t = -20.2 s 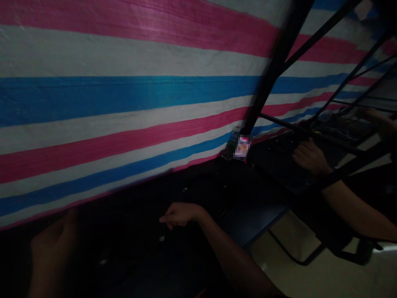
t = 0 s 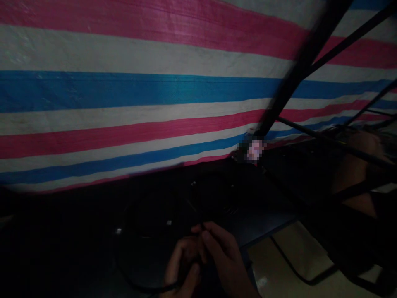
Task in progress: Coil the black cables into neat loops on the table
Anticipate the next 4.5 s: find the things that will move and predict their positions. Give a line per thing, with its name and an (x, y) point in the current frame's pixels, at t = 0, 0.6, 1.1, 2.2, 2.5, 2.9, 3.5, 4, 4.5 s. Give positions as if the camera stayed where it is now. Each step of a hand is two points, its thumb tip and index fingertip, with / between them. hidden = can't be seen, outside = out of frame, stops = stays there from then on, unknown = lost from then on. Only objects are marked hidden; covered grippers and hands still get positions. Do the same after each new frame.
black cable: (160, 285) (159, 244) (165, 260) (177, 236) (194, 225) (197, 250) (178, 235) (178, 218) (157, 211)
right hand: (202, 232)/(192, 233) (197, 248)/(192, 240) (183, 245)/(180, 267) (195, 235)/(192, 238) (216, 232)/(212, 232) (190, 263)/(193, 277) (205, 222)/(206, 233) (204, 190)/(201, 198) (216, 257)/(218, 269)

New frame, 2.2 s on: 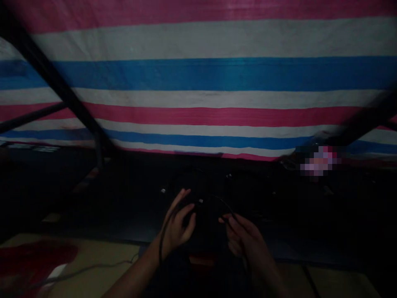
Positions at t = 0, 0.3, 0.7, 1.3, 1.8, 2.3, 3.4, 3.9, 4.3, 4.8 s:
black cable: (208, 211) (225, 209) (226, 229) (211, 210) (214, 196) (196, 185) (210, 178) (207, 205) (210, 205) (220, 209)
left hand: (189, 212)/(195, 206) (174, 207)/(182, 201) (228, 227)/(227, 244) (184, 194)/(182, 209) (188, 188)/(187, 202) (164, 169)/(164, 182) (202, 192)/(205, 202) (188, 182)/(185, 187) (195, 184)/(196, 193) (219, 201)/(225, 204)
right hand: (227, 217)/(220, 219) (248, 224)/(241, 223) (220, 236)/(219, 248) (240, 210)/(237, 221) (245, 180)/(238, 188) (242, 245)/(241, 257) (236, 184)/(224, 184) (234, 180)/(221, 189) (226, 200)/(219, 218) (225, 181)/(213, 198)

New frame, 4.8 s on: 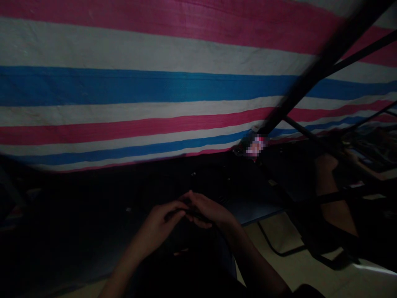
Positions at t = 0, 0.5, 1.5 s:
black cable: (185, 217) (181, 209) (197, 227)
left hand: (183, 211)/(189, 210) (172, 199)/(172, 205) (199, 225)/(205, 220)
right hand: (186, 190)/(179, 207) (192, 204)/(185, 199) (188, 202)/(184, 197)

